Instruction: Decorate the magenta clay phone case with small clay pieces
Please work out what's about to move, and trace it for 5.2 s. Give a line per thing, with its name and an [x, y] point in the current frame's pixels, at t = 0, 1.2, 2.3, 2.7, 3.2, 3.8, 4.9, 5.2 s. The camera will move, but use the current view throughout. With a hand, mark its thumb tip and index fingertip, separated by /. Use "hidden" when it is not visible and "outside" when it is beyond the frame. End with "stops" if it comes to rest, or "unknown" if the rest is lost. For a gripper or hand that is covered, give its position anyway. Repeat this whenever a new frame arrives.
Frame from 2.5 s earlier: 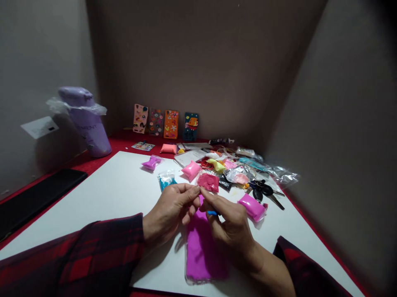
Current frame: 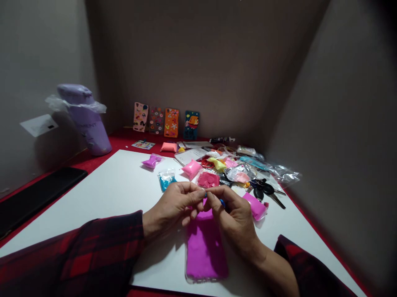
right hand: [210, 195]/[204, 197] [213, 203]/[203, 186] [207, 200]/[202, 192] stops

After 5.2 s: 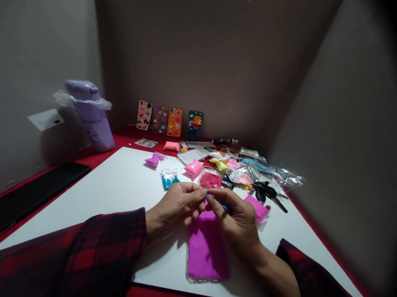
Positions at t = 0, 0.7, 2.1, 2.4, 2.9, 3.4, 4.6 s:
small teal clay piece: [207, 194] [206, 193] [207, 195] [207, 195] [206, 190] [205, 186] [207, 189]
thin blue sculpting tool: [225, 207] [224, 207] [225, 209] [225, 209] [224, 203] [224, 197] [222, 193]
left hand: [211, 190]/[207, 201] [210, 190]/[206, 201] [210, 189]/[206, 200] [210, 188]/[206, 200] [209, 185]/[204, 197] [205, 178]/[200, 194] [198, 186]/[203, 189]
right hand: [209, 200]/[205, 194] [210, 199]/[207, 191] [210, 200]/[207, 192] [210, 200]/[207, 193] [211, 195]/[206, 194] [209, 191]/[207, 197] [214, 194]/[214, 199]

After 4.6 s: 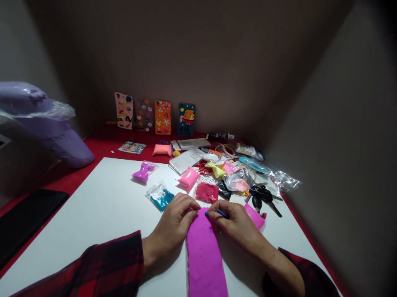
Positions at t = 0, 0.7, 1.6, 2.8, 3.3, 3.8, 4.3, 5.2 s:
thin blue sculpting tool: [221, 213] [222, 213] [219, 220] [220, 228] [220, 226] [221, 222] [219, 220] [224, 220]
right hand: [213, 213]/[213, 221] [216, 211]/[212, 214] [219, 222]/[208, 220] [221, 227]/[206, 224] [223, 227]/[206, 222] [225, 223]/[208, 211] [212, 215]/[209, 212] [221, 217]/[211, 208]

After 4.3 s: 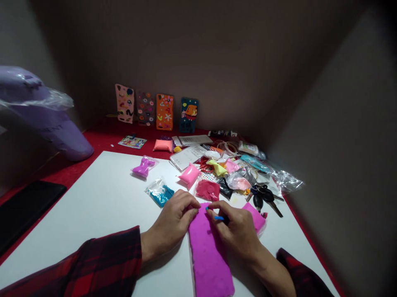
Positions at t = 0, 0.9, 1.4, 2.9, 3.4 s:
thin blue sculpting tool: [220, 218] [224, 218] [218, 226] [219, 226] [226, 218]
left hand: [196, 208]/[201, 212] [196, 208]/[200, 213] [196, 208]/[200, 215] [195, 209]/[199, 215] [191, 195]/[195, 201]
right hand: [213, 213]/[209, 209] [222, 215]/[212, 205] [221, 221]/[210, 214] [220, 218]/[209, 212] [228, 212]/[217, 199]

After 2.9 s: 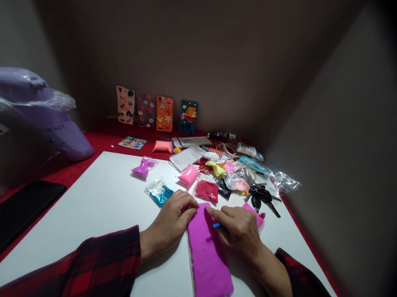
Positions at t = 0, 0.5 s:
thin blue sculpting tool: [217, 225] [224, 217]
left hand: [194, 208]/[198, 214] [190, 195]/[194, 200]
right hand: [218, 217]/[208, 211] [226, 211]/[215, 199]

